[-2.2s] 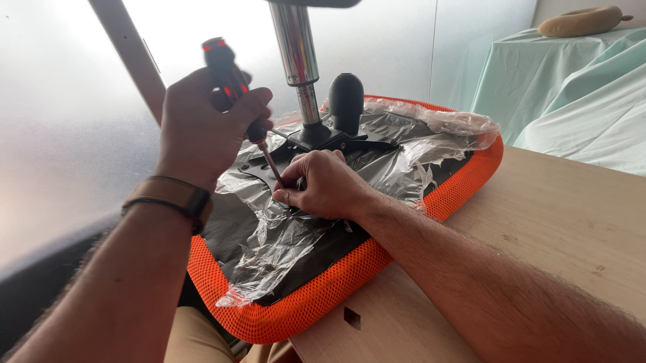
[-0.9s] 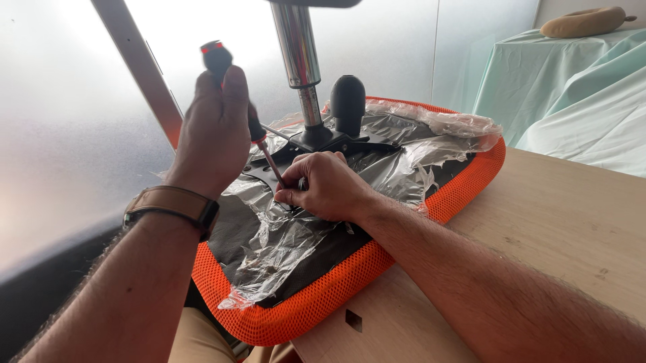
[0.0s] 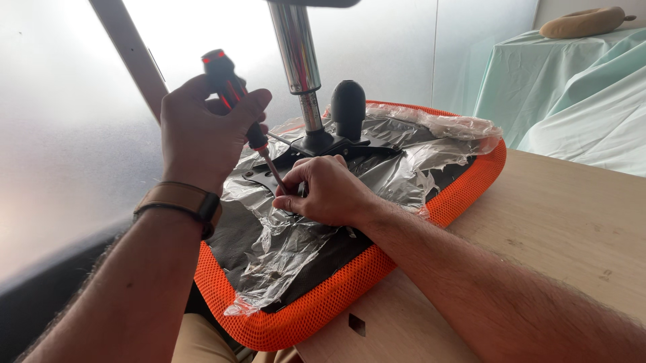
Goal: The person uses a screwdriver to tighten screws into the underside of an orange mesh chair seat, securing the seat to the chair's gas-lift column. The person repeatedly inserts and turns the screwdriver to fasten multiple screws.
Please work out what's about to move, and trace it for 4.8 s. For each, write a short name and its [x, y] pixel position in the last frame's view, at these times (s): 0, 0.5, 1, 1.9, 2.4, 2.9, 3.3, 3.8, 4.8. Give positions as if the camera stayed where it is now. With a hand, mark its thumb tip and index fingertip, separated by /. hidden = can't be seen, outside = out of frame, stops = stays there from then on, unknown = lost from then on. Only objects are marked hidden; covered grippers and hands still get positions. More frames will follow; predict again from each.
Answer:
left hand: [260, 99]/[243, 89] [258, 100]/[240, 97] [263, 100]/[244, 89] [240, 85]/[249, 84] [240, 84]/[224, 92] [249, 90]/[228, 91] [264, 105]/[242, 87] [263, 102]/[254, 76] [258, 94]/[235, 82]
right hand: [276, 207]/[283, 199] [279, 204]/[279, 194] [277, 202]/[278, 193] [278, 204]/[279, 194] [272, 214]/[290, 196] [280, 211]/[287, 205] [278, 212]/[297, 203] stops

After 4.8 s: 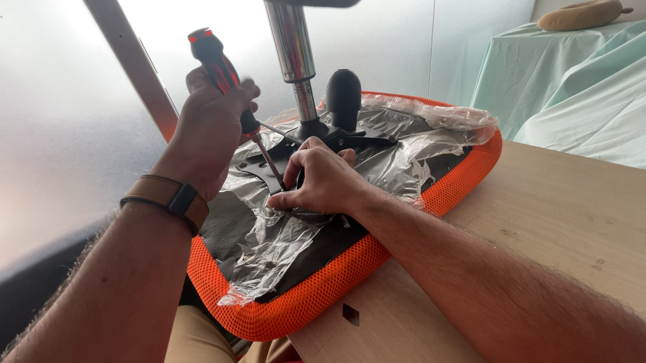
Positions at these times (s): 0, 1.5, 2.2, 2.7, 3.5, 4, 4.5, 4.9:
black and red screwdriver: [243, 114] [229, 119] [204, 105] [188, 139] [198, 137] stops
metal screw: hidden hidden [276, 180] hidden hidden hidden [323, 211] [327, 215]
left hand: [251, 83]/[228, 70] [249, 87]/[231, 90] [229, 72]/[210, 84] [193, 83]/[192, 109] [191, 92]/[186, 92] [196, 94]/[187, 87] stops
right hand: [275, 209]/[296, 193] [274, 205]/[284, 198] [263, 198]/[271, 189] [278, 185]/[275, 178] [321, 175]/[316, 165] [323, 185]/[318, 179] [324, 223]/[316, 207] [339, 173]/[352, 130]

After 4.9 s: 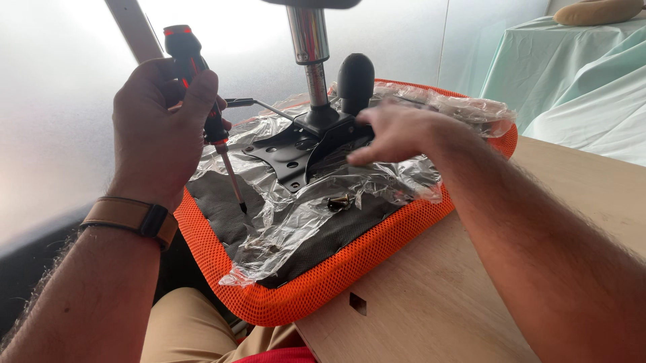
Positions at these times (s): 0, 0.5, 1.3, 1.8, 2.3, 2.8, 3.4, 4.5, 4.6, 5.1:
black and red screwdriver: [211, 119] [212, 120] [188, 108] [193, 113] [195, 115] [209, 124] [224, 135] [245, 151] [247, 152] [240, 153]
torn clear plastic wrap: [390, 173] [390, 173] [382, 153] [391, 145] [380, 158] stops
left hand: [210, 77]/[202, 70] [212, 79]/[201, 71] [171, 58]/[171, 56] [177, 55]/[176, 53] [182, 60]/[183, 60] [196, 71]/[203, 74] [224, 89]/[225, 85] [240, 107]/[257, 94] [247, 113]/[249, 93] [261, 108]/[228, 40]
right hand: [349, 163]/[363, 120] [420, 191]/[414, 158] [270, 243]/[267, 228] [287, 245]/[286, 235] [240, 288]/[279, 250] [276, 247]/[281, 234] [251, 245]/[250, 240] [256, 248]/[262, 242] [257, 248]/[261, 243] [253, 252]/[261, 244]

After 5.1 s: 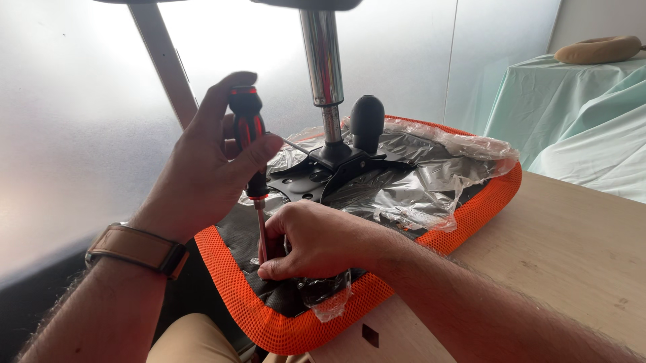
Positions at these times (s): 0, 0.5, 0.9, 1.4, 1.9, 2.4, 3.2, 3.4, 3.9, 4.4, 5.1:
black and red screwdriver: [255, 182] [249, 183] [242, 182] [235, 182] [248, 181] [236, 180] [246, 175] [243, 176] stops
left hand: [277, 142]/[250, 82] [264, 126]/[244, 87] [249, 113]/[221, 94] [212, 87]/[234, 88] [244, 85]/[265, 80] [242, 107]/[228, 81] [231, 93]/[250, 81] [257, 99]/[245, 77] [257, 106]/[249, 86] [257, 109]/[247, 82] [225, 96]/[238, 70]
right hand: [263, 276]/[271, 268] [252, 270]/[266, 262] [255, 270]/[260, 265] [254, 273]/[259, 268] [256, 274]/[259, 269] [244, 238]/[245, 236] [229, 181]/[243, 172] [229, 179]/[247, 164] [227, 187]/[262, 151] [224, 192]/[257, 152] [231, 179]/[243, 145]

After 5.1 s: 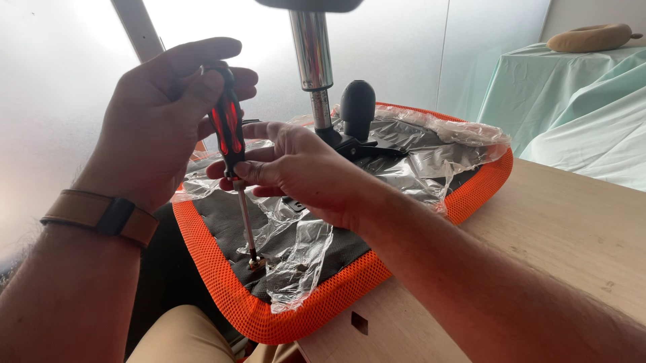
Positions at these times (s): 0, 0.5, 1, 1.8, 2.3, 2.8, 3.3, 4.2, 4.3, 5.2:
left hand: [216, 77]/[229, 51] [231, 84]/[236, 53] [232, 80]/[231, 48] [204, 57]/[232, 45] [216, 64]/[211, 49] [217, 76]/[215, 55] [222, 77]/[222, 45] [208, 61]/[226, 39] [226, 68]/[228, 38] [211, 77]/[222, 46]
right hand: [224, 164]/[236, 131] [228, 171]/[247, 134] [231, 171]/[238, 160] [222, 169]/[231, 169] [224, 159]/[230, 147] [217, 163]/[226, 144] [214, 157]/[229, 129] [216, 158]/[240, 125] [212, 161]/[238, 131] [222, 149]/[228, 149]

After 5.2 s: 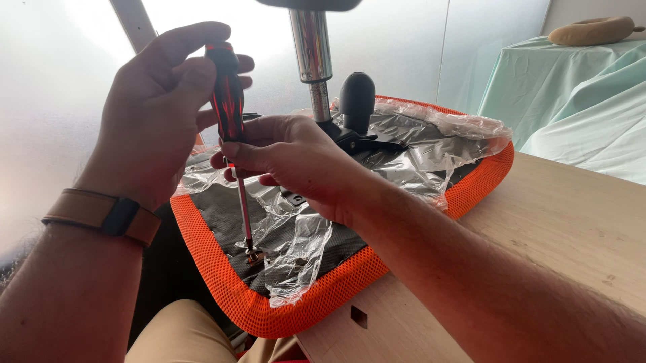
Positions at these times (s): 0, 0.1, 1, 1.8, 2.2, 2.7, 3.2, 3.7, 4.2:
left hand: [206, 74]/[217, 43] [229, 67]/[222, 26] [216, 66]/[219, 31] [237, 73]/[221, 35] [240, 68]/[215, 38] [233, 65]/[225, 33] [207, 46]/[216, 19] [187, 38]/[220, 26] [188, 41]/[198, 27]
right hand: [217, 147]/[225, 147] [215, 154]/[230, 141] [216, 148]/[224, 142] [216, 167]/[239, 161] [214, 163]/[245, 133] [213, 162]/[241, 121] [216, 157]/[246, 117] [216, 149]/[235, 117] [215, 154]/[229, 116]

